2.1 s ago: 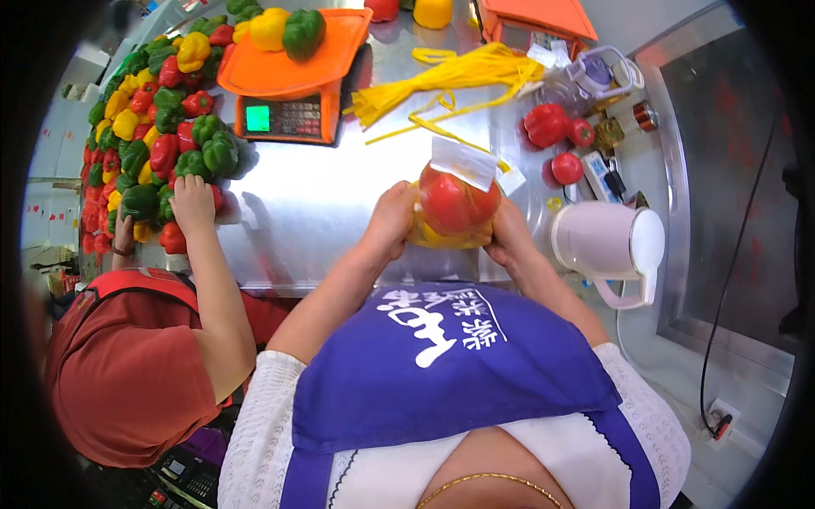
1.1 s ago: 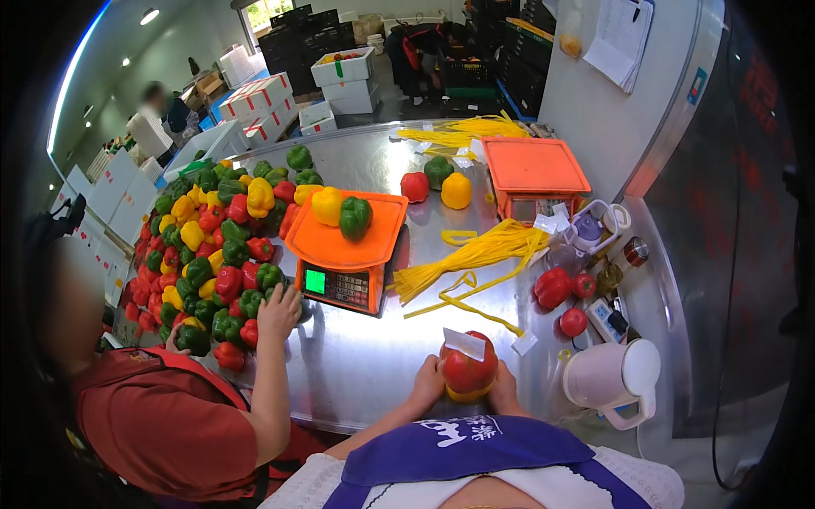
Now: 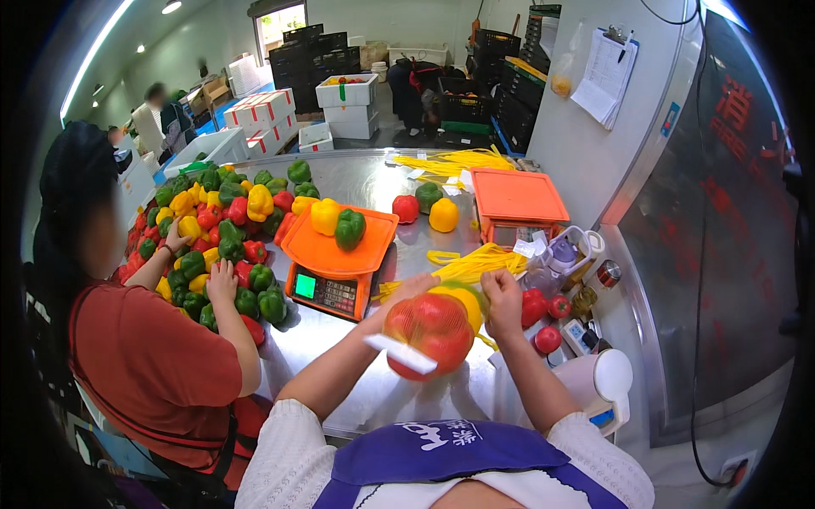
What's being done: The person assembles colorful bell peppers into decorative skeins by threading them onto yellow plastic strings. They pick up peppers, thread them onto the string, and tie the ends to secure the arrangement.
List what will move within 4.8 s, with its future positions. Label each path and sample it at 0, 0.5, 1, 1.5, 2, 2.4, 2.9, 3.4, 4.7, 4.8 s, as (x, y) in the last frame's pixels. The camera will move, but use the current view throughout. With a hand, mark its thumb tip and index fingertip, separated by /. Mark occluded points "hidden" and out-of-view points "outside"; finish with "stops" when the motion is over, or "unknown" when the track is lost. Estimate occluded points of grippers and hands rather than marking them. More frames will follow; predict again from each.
yellow mesh bag of red, yellow and green bell peppers: (442, 322) (454, 313) (456, 342) (436, 353) (435, 361) (435, 356) (417, 379) (427, 399) (427, 381) (428, 382)
left hand: (434, 281)/(446, 284) (461, 258)/(451, 254) (432, 329)/(431, 322) (456, 337)/(468, 299) (447, 329)/(448, 321) (465, 313)/(470, 304) (454, 376)/(455, 317) (458, 391)/(447, 351) stops
right hand: (486, 273)/(486, 281) (498, 224)/(500, 229) (470, 310)/(482, 300) (475, 328)/(484, 318) (478, 348)/(482, 286) (437, 321)/(427, 316) (487, 292)/(477, 310) (485, 329)/(477, 336) (500, 329)/(493, 338) (501, 329)/(493, 338)

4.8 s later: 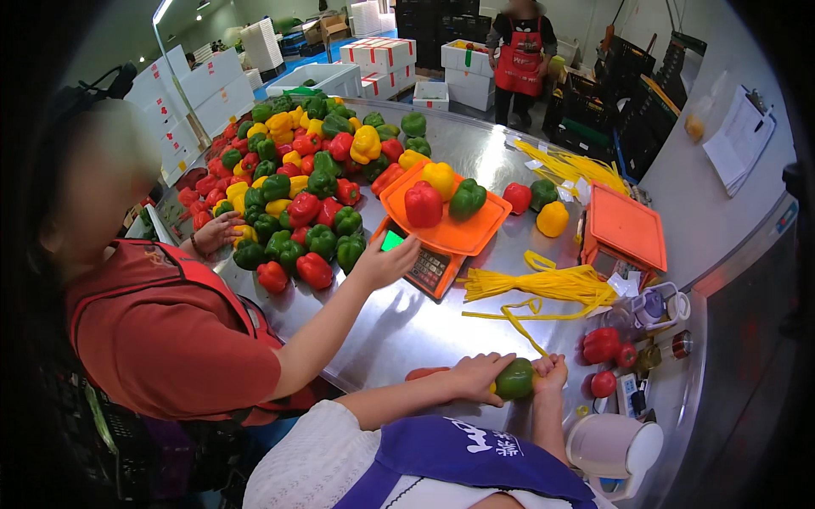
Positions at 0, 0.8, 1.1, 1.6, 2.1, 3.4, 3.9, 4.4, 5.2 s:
yellow mesh bag of red, yellow and green bell peppers: (478, 380) (528, 385) (526, 390) (515, 390) (517, 389) (521, 376) (520, 380) (519, 376) (513, 378)
left hand: (498, 403)/(510, 356) (538, 400)/(565, 313) (545, 404)/(579, 339) (536, 389)/(547, 372) (545, 370)/(548, 361) (534, 382)/(534, 366) (525, 374)/(534, 368) (528, 377)/(533, 365) (533, 372)/(533, 365)
right hand: (564, 353)/(555, 360) (581, 360)/(555, 378) (545, 389)/(542, 377) (585, 358)/(564, 366) (553, 373)/(561, 346) (549, 372)/(559, 350) (555, 372)/(553, 352) (548, 372)/(552, 355) (557, 366)/(565, 362)

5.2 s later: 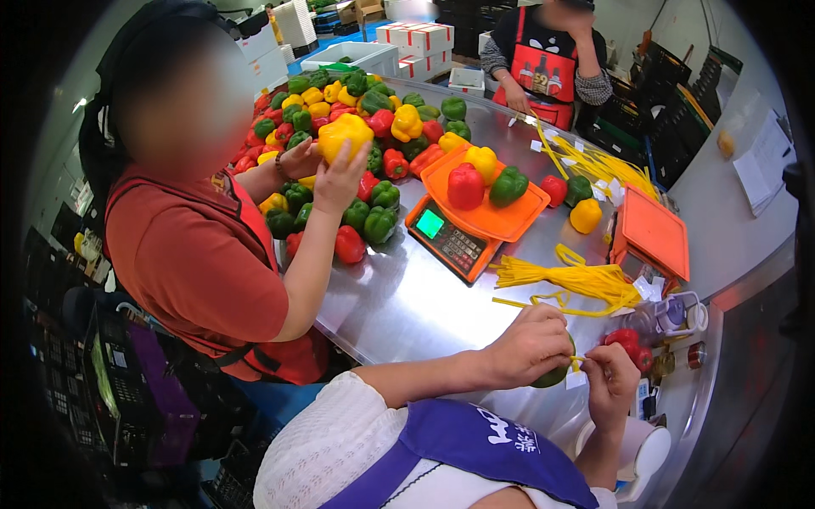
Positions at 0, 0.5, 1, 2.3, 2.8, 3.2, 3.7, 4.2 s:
yellow mesh bag of red, yellow and green bell peppers: (545, 366) (544, 364) (543, 374) (526, 367) (535, 340) stops
left hand: (565, 361)/(566, 355) (562, 347)/(566, 338) (562, 362)/(568, 353) (565, 356)/(568, 347) (564, 295)/(554, 300) (560, 287)/(548, 292) (547, 301)/(542, 301) (539, 306)/(545, 302)
right hand: (587, 358)/(595, 355) (574, 353)/(578, 337) (578, 355)/(589, 344) (581, 330)/(589, 325) (570, 302)/(577, 302) (569, 315)/(578, 284) (563, 309)/(565, 294) (554, 314)/(560, 305)

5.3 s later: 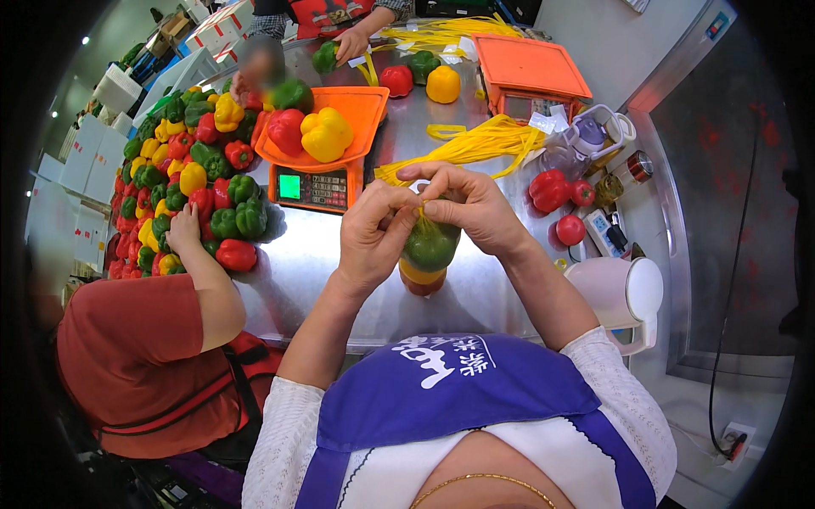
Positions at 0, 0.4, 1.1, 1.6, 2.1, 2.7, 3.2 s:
yellow mesh bag of red, yellow and green bell peppers: (427, 255) (430, 255) (429, 244) (428, 246) (436, 249) (433, 247) (415, 240)
left hand: (416, 209)/(415, 205) (425, 225)/(426, 218) (421, 222)/(420, 212) (439, 268)/(413, 211) (453, 281)/(427, 219) (450, 276)/(426, 217) (424, 251)/(399, 203)
right hand: (428, 211)/(429, 206) (437, 193)/(438, 196) (497, 156)/(476, 152) unknown

